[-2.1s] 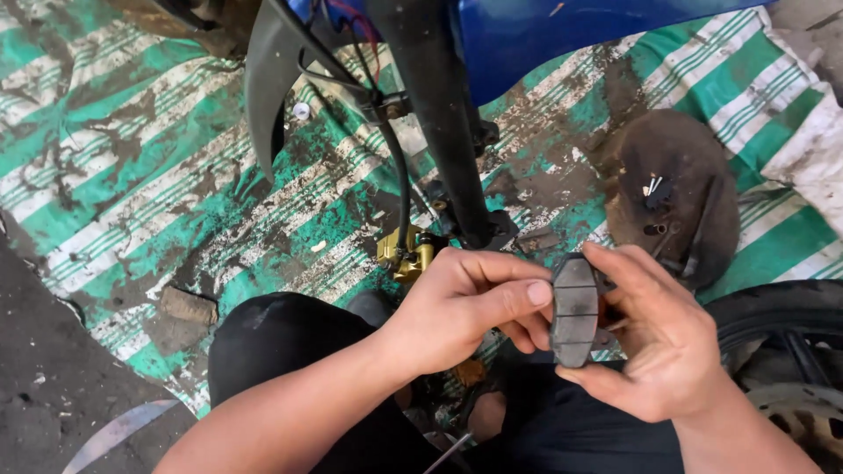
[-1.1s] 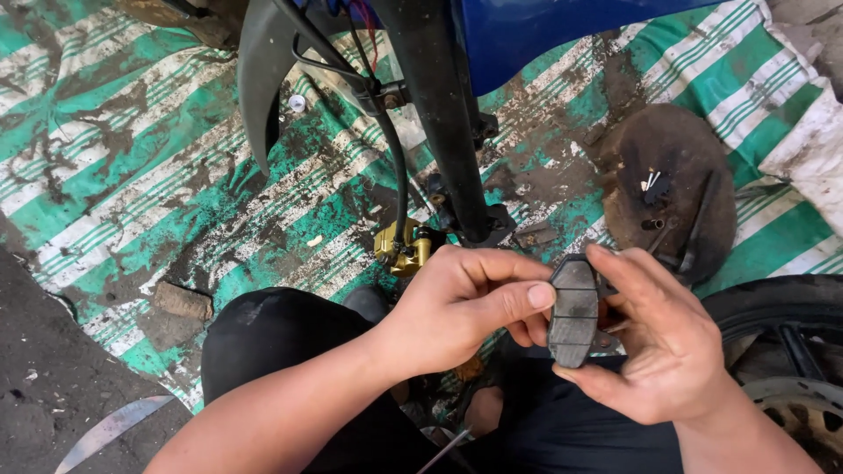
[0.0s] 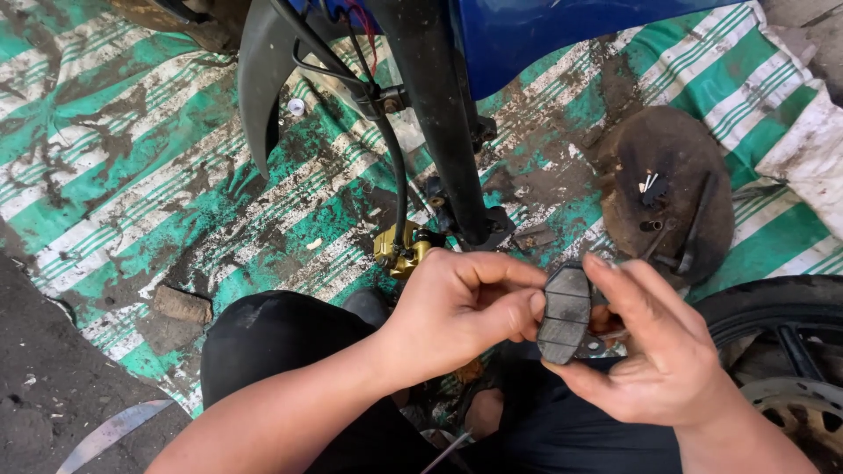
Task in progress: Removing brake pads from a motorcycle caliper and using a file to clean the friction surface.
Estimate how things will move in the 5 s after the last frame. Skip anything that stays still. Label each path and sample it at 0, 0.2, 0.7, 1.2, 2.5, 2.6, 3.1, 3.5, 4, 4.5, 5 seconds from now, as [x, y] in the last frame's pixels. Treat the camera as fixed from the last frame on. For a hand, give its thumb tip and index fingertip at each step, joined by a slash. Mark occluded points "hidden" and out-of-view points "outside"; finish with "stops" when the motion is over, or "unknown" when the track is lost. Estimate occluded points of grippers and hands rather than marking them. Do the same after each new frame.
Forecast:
left hand: [531, 308]/[549, 297] [529, 309]/[549, 298] [527, 303]/[548, 299] [533, 300]/[551, 295] [533, 296]/[549, 290] [531, 295]/[548, 289] [536, 308]/[545, 285] [544, 320]/[556, 297] stops
right hand: [557, 358]/[586, 260] [558, 354]/[588, 266] [557, 356]/[587, 265] [556, 361]/[582, 259] [549, 372]/[575, 262] [551, 375]/[579, 270] [561, 376]/[592, 298] [596, 336]/[577, 311] [602, 337]/[583, 325] [601, 335]/[574, 314] [604, 321]/[583, 312]

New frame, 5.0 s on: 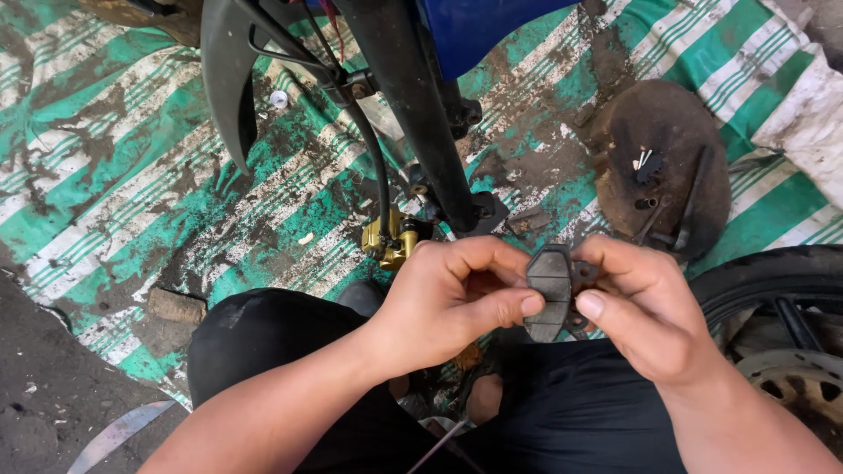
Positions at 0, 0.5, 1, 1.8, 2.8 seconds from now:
grey grooved brake pad: [551, 292] [549, 293] [559, 292] [471, 258] [443, 224]
silver Allen key: hidden hidden hidden [647, 227] [633, 173]
left hand: [531, 306]/[533, 284] [527, 305]/[535, 280] [526, 312]/[535, 291] [467, 274]/[477, 258] [441, 252]/[453, 232]
right hand: [591, 303]/[570, 295] [587, 310]/[574, 301] [567, 314]/[561, 296] [665, 195]/[662, 181] [677, 319]/[690, 283]

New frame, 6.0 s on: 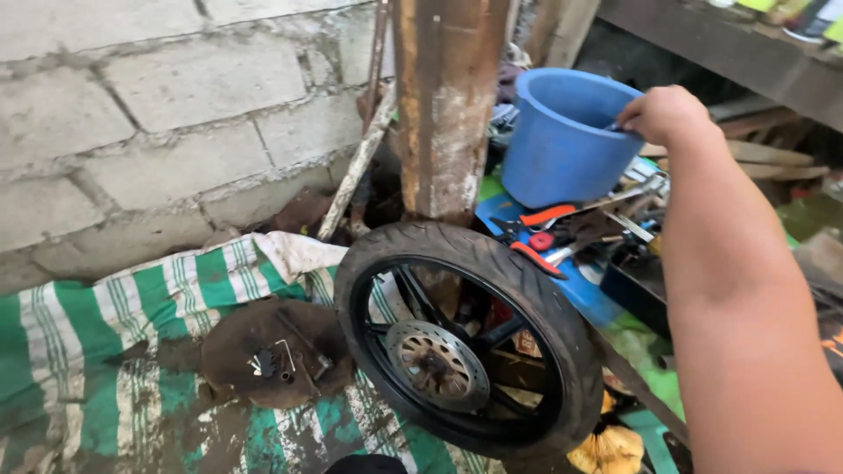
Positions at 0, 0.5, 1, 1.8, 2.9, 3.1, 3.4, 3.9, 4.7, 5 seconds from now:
orange pack of needle files: [619, 128] [654, 59] [483, 328] outside outside outside outside outside outside outside
flat file with black and yellow handle: hidden hidden hidden outside outside outside outside outside [299, 470] [307, 428]
right hand: [635, 124]/[624, 115] [719, 28]/[709, 9] [439, 189]/[441, 180] outside outside outside outside outside [368, 450]/[352, 452] outside/[289, 473]

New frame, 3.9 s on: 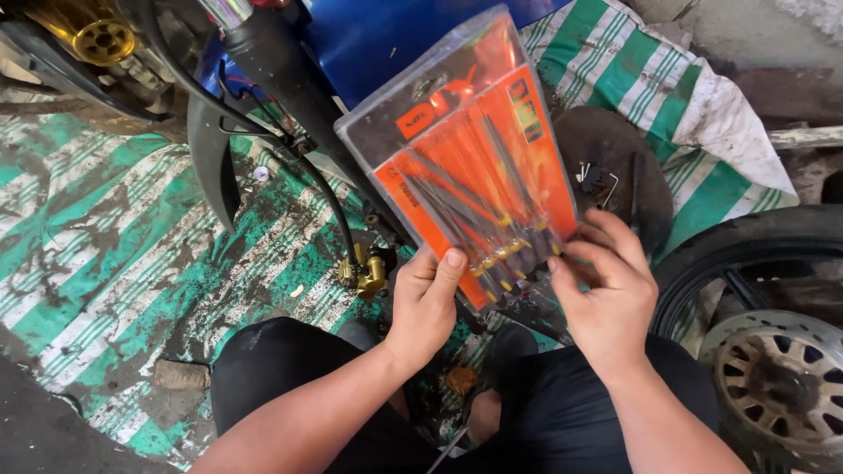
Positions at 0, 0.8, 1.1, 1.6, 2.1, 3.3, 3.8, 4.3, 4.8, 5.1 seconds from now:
grey grooved brake pad: hidden hidden hidden hidden hidden [569, 172] [529, 235] [462, 289] [470, 244] [476, 234]
orange pack of needle files: [464, 161] [417, 161] [511, 226] [526, 207] [541, 183] [579, 140] stops
flat file with black and yellow handle: [522, 195] [643, 291] [805, 309] [649, 253] [639, 269] [670, 262] [618, 253] [601, 250] [539, 263] [528, 271]
left hand: [453, 251]/[476, 265] [408, 252]/[426, 266] [485, 279]/[495, 279] [524, 213]/[521, 227] [529, 181]/[519, 197] [574, 181]/[575, 172] [558, 263]/[528, 235] [488, 290]/[465, 297] [487, 241]/[475, 237] [491, 228]/[476, 221]
right hand: [552, 257]/[566, 243] [732, 362]/[723, 346] [737, 357]/[719, 308] [650, 297]/[640, 292] [638, 316]/[624, 304] [676, 304]/[655, 301] [637, 296]/[620, 280] [613, 295]/[602, 273] [554, 306]/[551, 274] [555, 314]/[538, 284]

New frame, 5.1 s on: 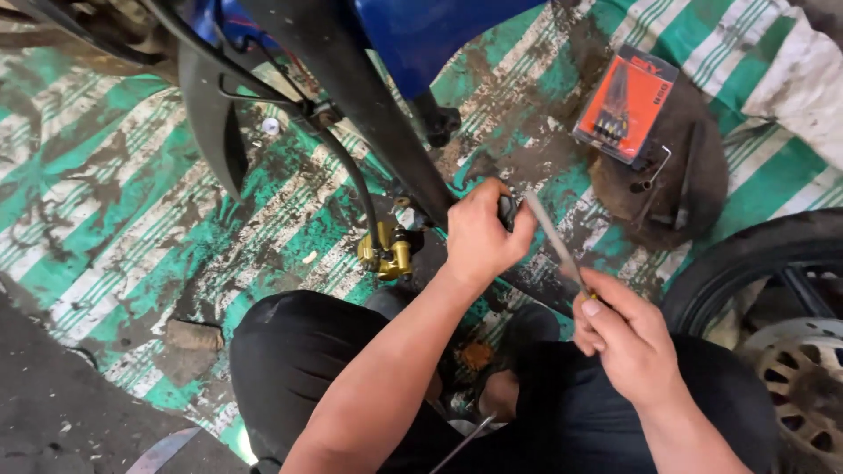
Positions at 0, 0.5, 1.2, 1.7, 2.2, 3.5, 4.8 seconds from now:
grey grooved brake pad: [507, 211] [511, 217] [513, 213] [339, 208] [397, 226] [460, 279] [479, 293]
flat file with black and yellow handle: [564, 257] [549, 252] [543, 250] [544, 254] [537, 262] [527, 300] [514, 287]
left hand: [526, 205]/[508, 195] [521, 208]/[506, 201] [519, 208]/[500, 201] [370, 209]/[352, 199] [424, 226]/[400, 225] [478, 292]/[483, 291] [495, 303]/[504, 297]
right hand: [592, 308]/[573, 272] [569, 309]/[563, 259] [564, 307]/[557, 258] [569, 304]/[555, 262] [567, 311]/[555, 269] [566, 357]/[557, 311] [555, 336]/[539, 300]

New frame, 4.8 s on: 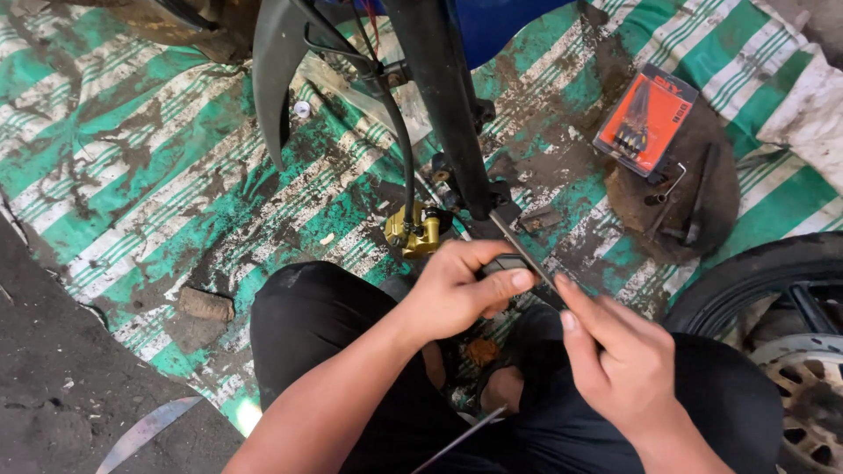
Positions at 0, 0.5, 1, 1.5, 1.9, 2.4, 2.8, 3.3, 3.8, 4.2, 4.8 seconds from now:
grey grooved brake pad: [506, 267] [484, 251] [496, 260] [492, 253] [500, 266] [493, 267] [497, 265] [498, 270] [510, 276] stops
flat file with black and yellow handle: [537, 267] [547, 281] [546, 275] [573, 272] [548, 270] [577, 264] [542, 278] [549, 294] [542, 285] [537, 279] [598, 263]
left hand: [521, 277]/[529, 274] [502, 260]/[511, 258] [513, 272]/[523, 272] [509, 262]/[523, 259] [517, 275]/[528, 270] [491, 255]/[514, 269] [511, 272]/[518, 273] [512, 281]/[518, 281] [520, 282]/[524, 285] [523, 285]/[528, 287] [525, 288]/[522, 293]
right hand: [573, 316]/[562, 279] [588, 329]/[576, 291] [586, 324]/[572, 288] [601, 322]/[598, 288] [588, 316]/[578, 279] [601, 315]/[584, 281] [584, 331]/[573, 290] [593, 343]/[579, 303] [586, 333]/[570, 296] [582, 326]/[565, 290] [629, 309]/[606, 289]

